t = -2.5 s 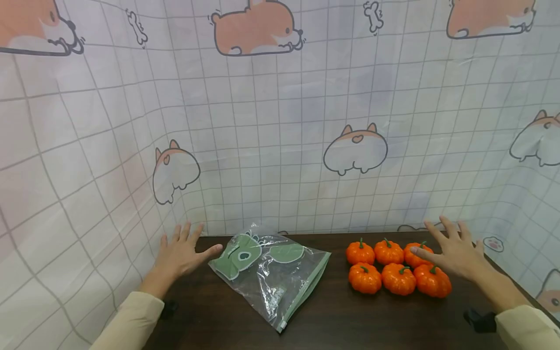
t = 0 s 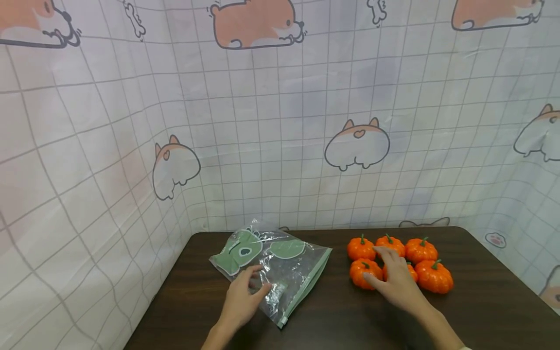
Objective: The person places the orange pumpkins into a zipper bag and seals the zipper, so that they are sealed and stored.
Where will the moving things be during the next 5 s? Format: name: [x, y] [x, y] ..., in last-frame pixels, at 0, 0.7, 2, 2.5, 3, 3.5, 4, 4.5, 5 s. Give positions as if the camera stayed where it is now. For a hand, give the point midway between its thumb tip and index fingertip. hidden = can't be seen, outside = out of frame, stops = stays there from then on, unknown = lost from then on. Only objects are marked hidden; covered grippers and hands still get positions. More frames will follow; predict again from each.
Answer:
clear zipper bag with green print: [272, 268] [272, 268] [273, 266] [280, 264] [281, 256] [281, 252] stops
small orange pumpkin: [365, 274] [365, 274] [355, 274] [355, 276] [357, 271] [356, 266] [354, 263] [345, 262] [330, 262]
left hand: [267, 270] [281, 290] [282, 304] [275, 302] [273, 286] [274, 284] [279, 279] [283, 272] [289, 268]
right hand: [363, 256] [357, 261] [349, 267] [348, 269] [350, 264] [350, 258] [348, 255] [340, 255] [326, 256]

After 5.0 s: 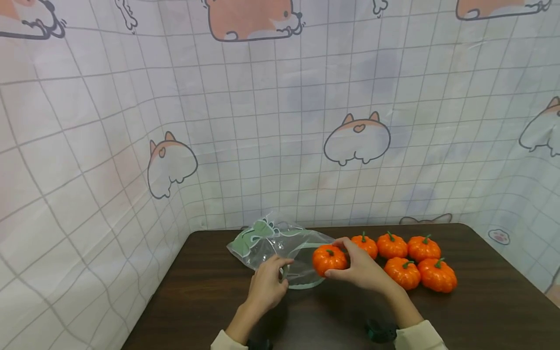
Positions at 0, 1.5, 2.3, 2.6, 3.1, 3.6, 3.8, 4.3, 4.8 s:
small orange pumpkin: [330, 262] [316, 272] [311, 270] stops
right hand: [326, 255] [315, 266] [319, 268] [326, 258] [346, 246] [353, 242] [355, 241] [357, 239] [352, 239]

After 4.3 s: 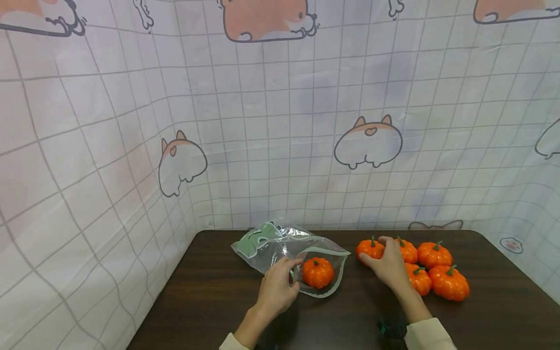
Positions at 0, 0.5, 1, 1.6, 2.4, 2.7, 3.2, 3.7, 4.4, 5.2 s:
small orange pumpkin: [370, 252] [368, 252] [358, 254] [358, 257] [364, 252] [368, 247] [364, 245] [358, 249] [348, 256] [335, 273]
right hand: [366, 243] [361, 243] [355, 251] [355, 255] [362, 250] [366, 244] [363, 243] [357, 246] [348, 253] [335, 267]

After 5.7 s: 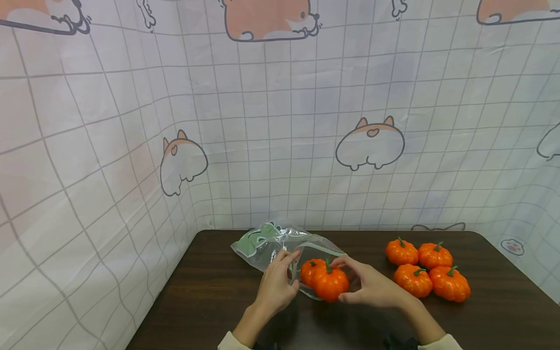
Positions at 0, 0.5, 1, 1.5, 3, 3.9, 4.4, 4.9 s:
small orange pumpkin: [315, 273] [315, 273] [315, 271] [313, 268] [307, 262] [301, 255] stops
small orange pumpkin: [331, 284] [327, 289] [328, 287] [325, 284] [319, 281] [314, 279] [311, 276] [311, 276]
right hand: [331, 276] [328, 281] [328, 280] [325, 279] [325, 279] [319, 281] [321, 279] [334, 269]

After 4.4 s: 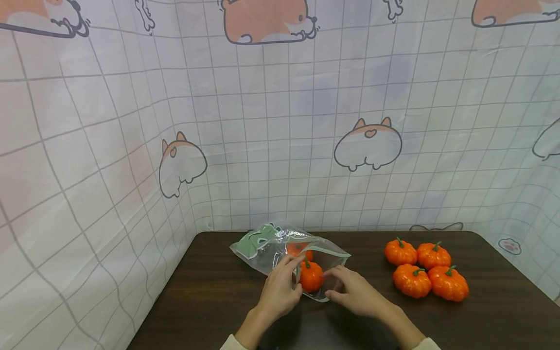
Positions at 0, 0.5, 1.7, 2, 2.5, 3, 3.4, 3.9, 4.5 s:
small orange pumpkin: [411, 281] [411, 281] [411, 281] [411, 281] [411, 281] [411, 281] [411, 281] [403, 285] [398, 285]
right hand: [321, 280] [334, 270] [403, 259] [411, 259] [413, 264] [409, 268] [405, 271] [396, 276] [394, 279]

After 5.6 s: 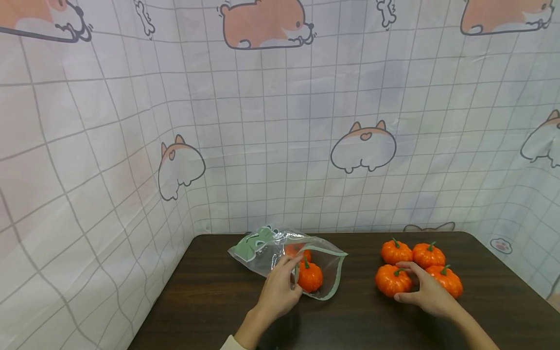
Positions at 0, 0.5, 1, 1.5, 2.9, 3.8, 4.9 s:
small orange pumpkin: [394, 281] [386, 268] [370, 258] [358, 258] [340, 275] [331, 286] [320, 283]
right hand: [389, 276] [382, 262] [368, 252] [357, 252] [339, 268] [331, 279] [321, 278]

